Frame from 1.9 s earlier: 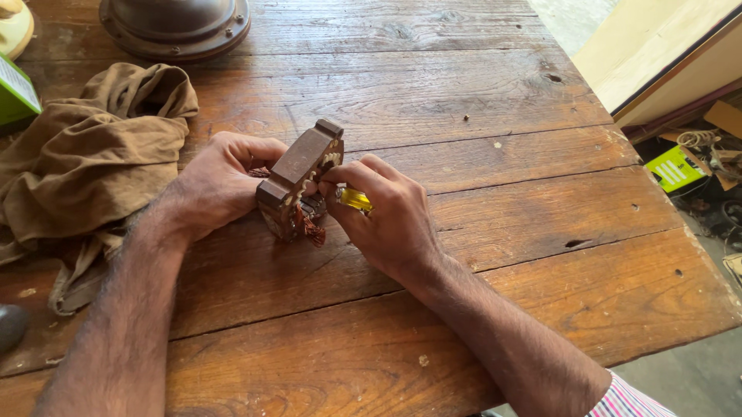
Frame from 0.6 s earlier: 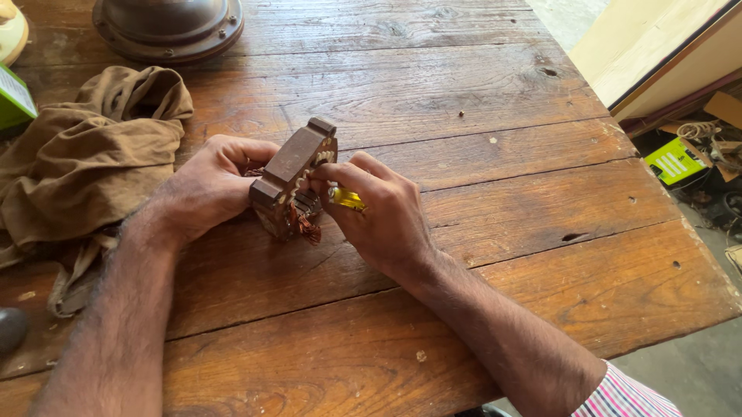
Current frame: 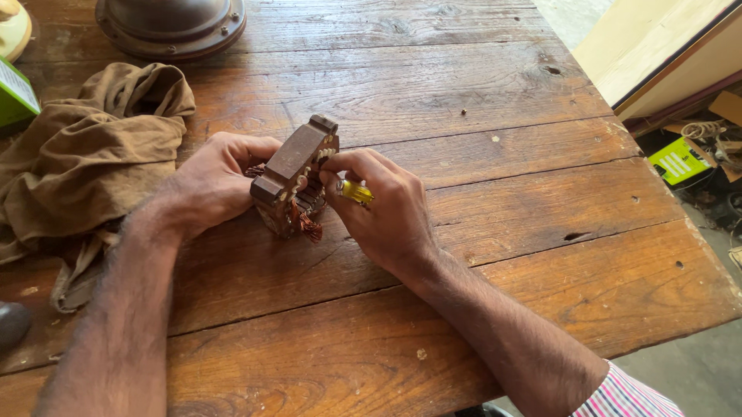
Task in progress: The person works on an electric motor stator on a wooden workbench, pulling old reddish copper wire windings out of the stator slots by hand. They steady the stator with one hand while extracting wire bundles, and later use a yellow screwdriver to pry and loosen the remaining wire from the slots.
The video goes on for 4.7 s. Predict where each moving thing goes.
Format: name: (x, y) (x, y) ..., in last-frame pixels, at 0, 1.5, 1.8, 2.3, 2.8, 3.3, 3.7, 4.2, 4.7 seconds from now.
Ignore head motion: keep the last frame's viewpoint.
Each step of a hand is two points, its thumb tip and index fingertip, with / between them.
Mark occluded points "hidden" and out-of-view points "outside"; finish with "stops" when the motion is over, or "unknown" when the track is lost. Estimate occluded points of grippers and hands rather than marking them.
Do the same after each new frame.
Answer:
yellow screwdriver: (357, 193) (355, 208) (355, 205) (353, 212) (360, 203) (360, 202) (355, 198) (355, 195) (358, 188)
left hand: (299, 191)/(315, 170) (263, 190)/(282, 149) (264, 201)/(282, 182) (263, 171)/(265, 169) (244, 117)/(253, 120) (273, 141)/(300, 162) (270, 138)/(305, 186) (272, 138)/(308, 186) (272, 143)/(310, 173)
right hand: (323, 184)/(328, 163) (341, 204)/(338, 188) (338, 206)/(335, 188) (343, 208)/(333, 196) (338, 201)/(335, 188) (334, 196)/(341, 189) (332, 191)/(338, 180) (327, 187)/(330, 177) (333, 179)/(332, 171)

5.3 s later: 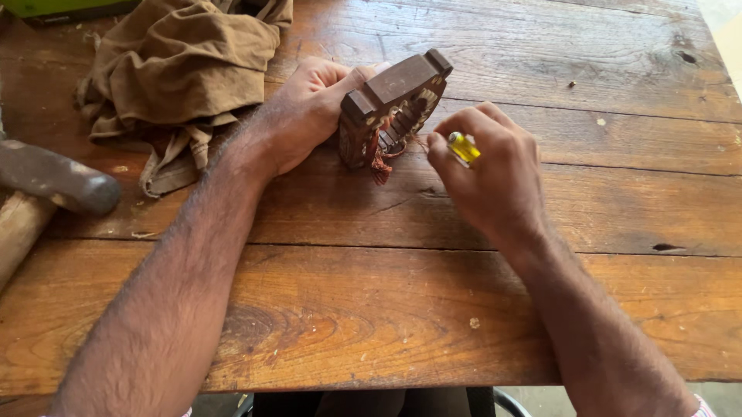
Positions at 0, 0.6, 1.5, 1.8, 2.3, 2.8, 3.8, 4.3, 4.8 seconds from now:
yellow screwdriver: (465, 149) (447, 169) (447, 154) (447, 152) (494, 138) (467, 142) (481, 117) stops
left hand: (372, 70)/(388, 112) (375, 68)/(389, 111) (373, 66)/(391, 116) (374, 66)/(398, 124) (373, 65)/(398, 117) (378, 62)/(388, 111) (376, 64)/(385, 110) (372, 67)/(398, 115) (361, 68)/(397, 125)
right hand: (429, 136)/(440, 137) (415, 149)/(422, 144) (414, 145)/(426, 134) (416, 145)/(419, 128) (457, 107)/(457, 127) (468, 119)/(471, 134) (510, 84)/(481, 111) (510, 81)/(481, 109) (510, 79)/(473, 104)

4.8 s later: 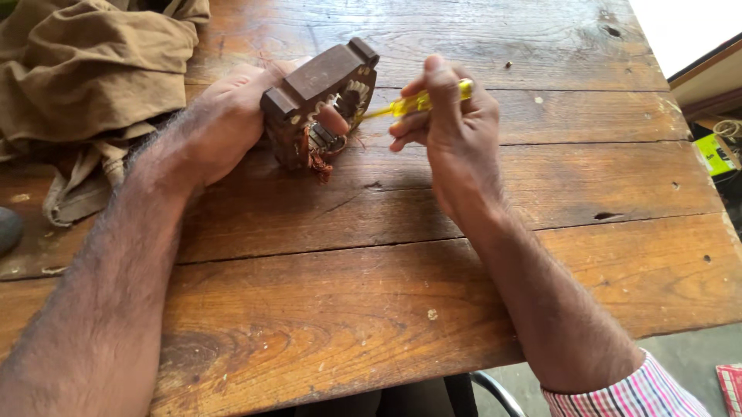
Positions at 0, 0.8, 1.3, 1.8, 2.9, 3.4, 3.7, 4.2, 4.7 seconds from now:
yellow screwdriver: (413, 104) (420, 126) (443, 109) (424, 111) (457, 96) (412, 123) (404, 124) (394, 130) (395, 143)
left hand: (283, 63)/(333, 121) (305, 89)/(319, 75) (282, 33)/(275, 35) (271, 33)/(335, 64) (275, 34)/(338, 75) (298, 50)/(342, 118) (298, 53)/(340, 117) (295, 46)/(333, 95) (292, 86)/(306, 79)
right hand: (439, 65)/(409, 93) (437, 77)/(414, 121) (469, 68)/(440, 106) (450, 68)/(425, 108) (426, 82)/(422, 110) (368, 116)/(367, 123) (361, 115)/(362, 119) (347, 122)/(349, 118) (357, 138)/(367, 128)

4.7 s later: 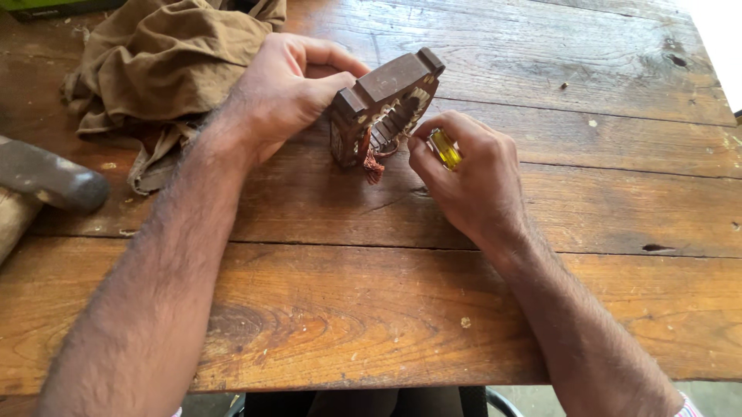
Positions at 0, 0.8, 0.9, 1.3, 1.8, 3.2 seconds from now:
yellow screwdriver: (446, 151) (442, 149) (443, 148) (448, 144) (454, 136) (444, 144)
left hand: (356, 88)/(369, 83) (366, 116)/(374, 86) (366, 114)/(372, 91) (367, 87)/(357, 84) (375, 86)/(385, 79) (369, 98)/(373, 93)
right hand: (411, 143)/(421, 134) (410, 142)/(413, 134) (410, 142)/(414, 135) (417, 143)/(427, 143) (420, 127)/(421, 131) (406, 139)/(422, 135)

